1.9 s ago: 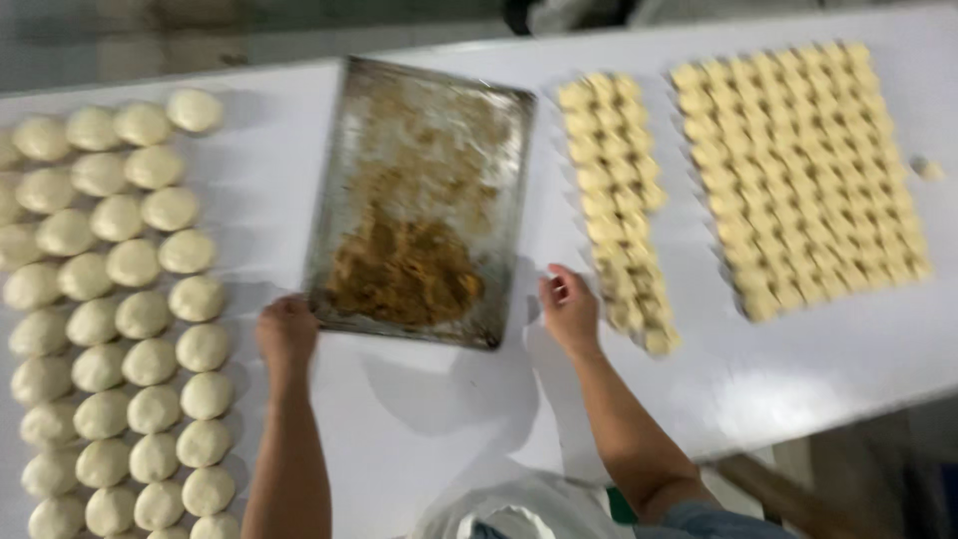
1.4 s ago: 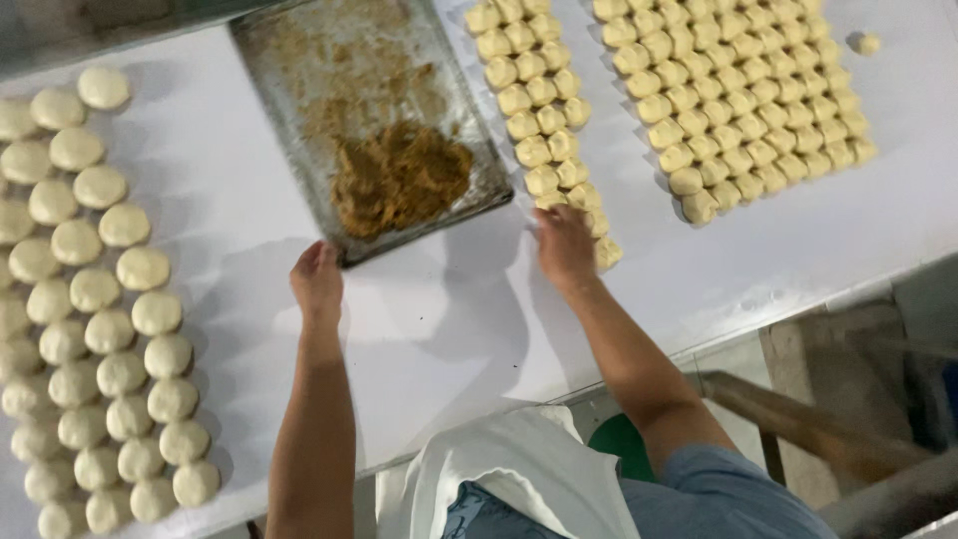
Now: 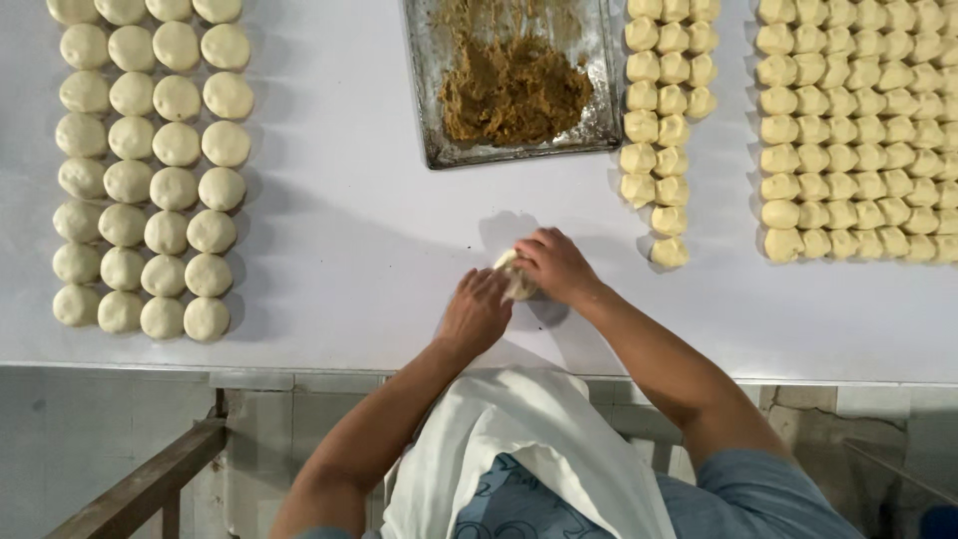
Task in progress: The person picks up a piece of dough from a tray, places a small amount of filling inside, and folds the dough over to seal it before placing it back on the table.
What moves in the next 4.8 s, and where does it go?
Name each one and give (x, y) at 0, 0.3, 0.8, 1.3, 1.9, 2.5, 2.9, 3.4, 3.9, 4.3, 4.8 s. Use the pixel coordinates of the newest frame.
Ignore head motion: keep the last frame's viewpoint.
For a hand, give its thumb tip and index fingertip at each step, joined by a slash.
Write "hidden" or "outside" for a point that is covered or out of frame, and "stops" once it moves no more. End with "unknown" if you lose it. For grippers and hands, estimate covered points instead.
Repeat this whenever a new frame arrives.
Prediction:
pale dough piece: (513, 274) (507, 272) (486, 292) (473, 296) (463, 289) (459, 264) (459, 269) (446, 284) (441, 277) (438, 279) (454, 281)
lump of brown filling: hidden hidden hidden hidden hidden (464, 265) (461, 271) (446, 287) (440, 282) (447, 284) (456, 286)
left hand: (510, 305)/(505, 274) (510, 274)/(510, 267) (490, 291)/(487, 293) (472, 285)/(470, 284) (448, 276)/(459, 273) (434, 248)/(464, 252) (440, 264)/(456, 251) (425, 281)/(442, 268) (417, 275)/(436, 258) (439, 288)/(444, 265) (438, 282)/(450, 263)
right hand: (515, 259)/(518, 246) (544, 167)/(550, 149) (551, 137)/(560, 115) (562, 136)/(568, 119) (560, 145)/(561, 143) (480, 278)/(473, 254) (486, 231)/(490, 226) (530, 130)/(536, 117) (522, 184)/(515, 175) (463, 285)/(457, 277) (474, 295)/(484, 252)

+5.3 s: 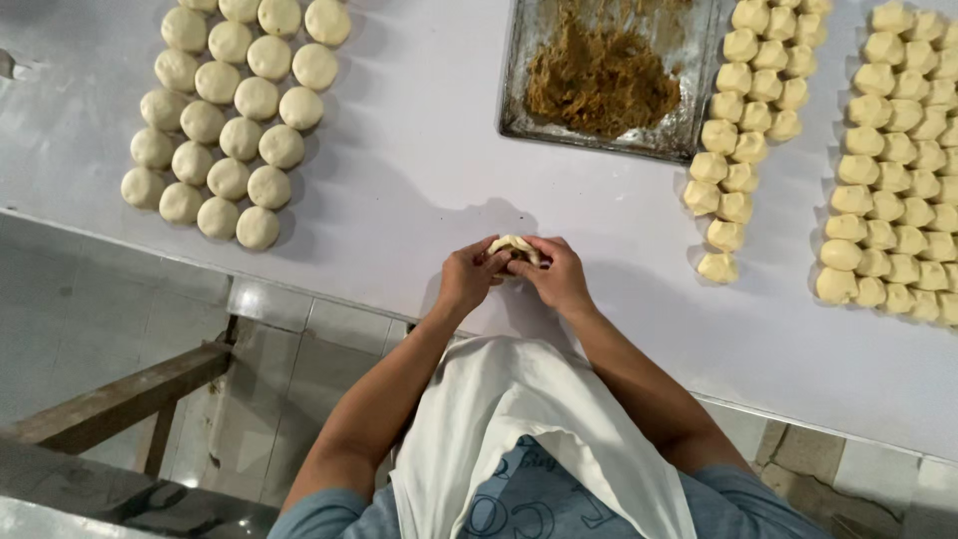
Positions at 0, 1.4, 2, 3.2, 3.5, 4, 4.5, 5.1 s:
pale dough piece: (512, 252) (510, 260) (501, 256) (520, 258) (509, 259) outside outside outside
pale dough piece: (700, 198) (700, 198) (700, 198) (700, 198) (700, 198) (700, 198) (700, 198) (682, 219)
left hand: (503, 253)/(497, 240) (505, 258)/(502, 257) (492, 243)/(494, 235) (490, 266)/(500, 251) (392, 278)/(397, 265) (309, 281)/(308, 267) (340, 272)/(340, 267) (524, 289)/(528, 284)
right hand: (512, 265)/(523, 239) (530, 260)/(523, 240) (514, 277)/(509, 236) (519, 249)/(525, 224) (482, 257)/(487, 231) outside (504, 161)/(508, 149) (658, 222)/(667, 218)

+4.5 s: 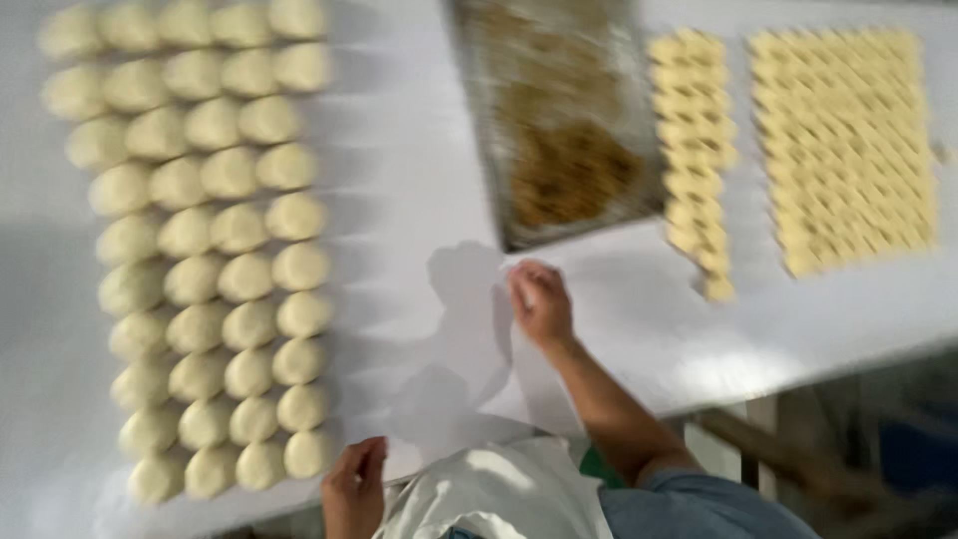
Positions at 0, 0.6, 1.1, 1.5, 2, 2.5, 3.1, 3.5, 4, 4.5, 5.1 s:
pale dough piece: (683, 237) (697, 305) (632, 359) (632, 359) (615, 362) (593, 374) (593, 371) (595, 358) (601, 381) (585, 400) (574, 398)
lump of brown filling: hidden hidden hidden hidden hidden hidden (622, 244) (611, 304) (575, 356) (558, 384) (547, 379)
left hand: (381, 448)/(379, 441) (578, 418)/(580, 410) (602, 389)/(614, 357) (603, 389)/(606, 358) (596, 357)/(590, 345) (571, 366)/(559, 362) (567, 359)/(560, 346) (560, 334)/(569, 330) (564, 354)/(568, 339) (546, 381)/(552, 366) (530, 378)/(537, 355)
right hand: (513, 287)/(515, 276) (664, 301)/(669, 293) (604, 317)/(614, 299) (609, 342)/(614, 327) (616, 240)/(619, 225) (606, 244)/(638, 217) (620, 252)/(622, 243) (631, 307)/(610, 294) (587, 370)/(591, 357) (607, 248)/(617, 227) (612, 224)/(611, 216)

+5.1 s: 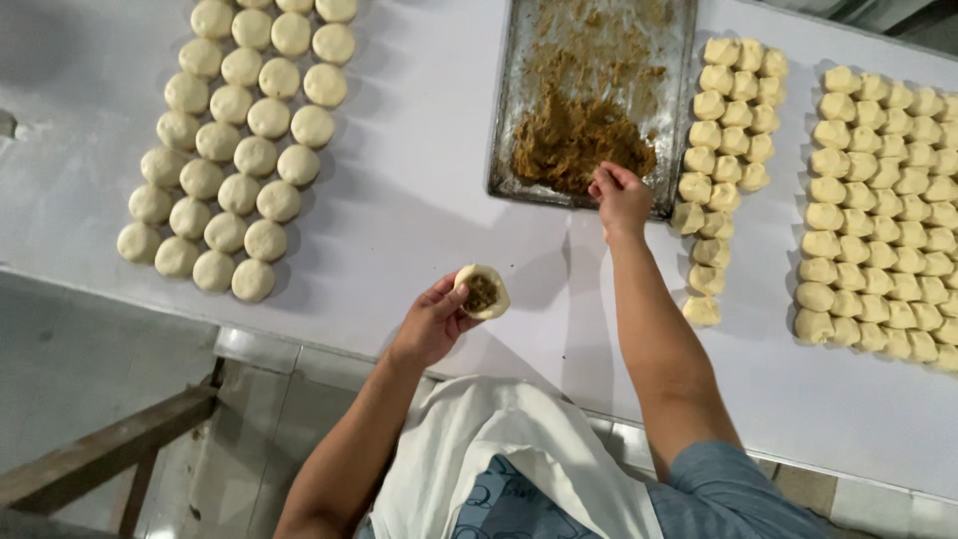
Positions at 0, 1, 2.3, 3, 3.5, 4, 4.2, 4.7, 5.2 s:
lump of brown filling: (481, 293) (471, 279) (491, 310) (483, 311) hidden hidden hidden hidden hidden
left hand: (461, 285)/(478, 270) (451, 274)/(465, 254) (480, 307)/(479, 310) (467, 299)/(467, 298) (470, 308)/(472, 295) (472, 303)/(477, 299) (467, 308)/(473, 303) (470, 300)/(471, 300) (399, 296)/(407, 287)
right hand: (596, 171)/(598, 165) (527, 246)/(514, 237) (501, 298)/(497, 287) (489, 323)/(486, 289) (483, 301)/(476, 286) (485, 301)/(478, 291) (488, 297)/(482, 295) (481, 301)/(479, 297) (468, 293)/(480, 273)

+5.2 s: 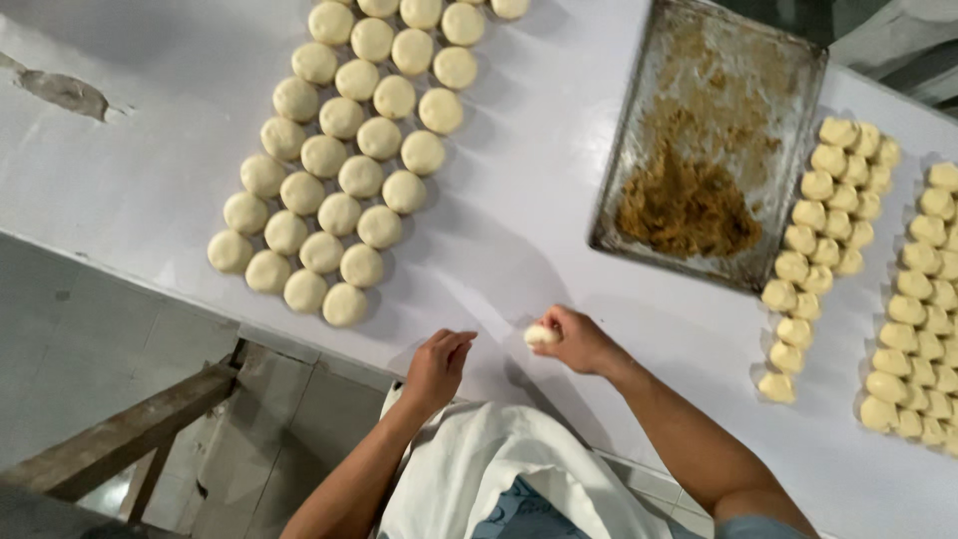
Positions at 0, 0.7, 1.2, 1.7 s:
pale dough piece: (540, 335) (500, 33) stops
pale dough piece: (778, 295) (778, 295) (761, 280) (761, 280)
left hand: (467, 345)/(476, 336) (422, 337)/(429, 326) (534, 373)/(542, 365) (576, 323)/(581, 315)
right hand: (532, 350)/(545, 330) (503, 173)/(512, 163) (737, 301)/(746, 276) (740, 249)/(733, 247)

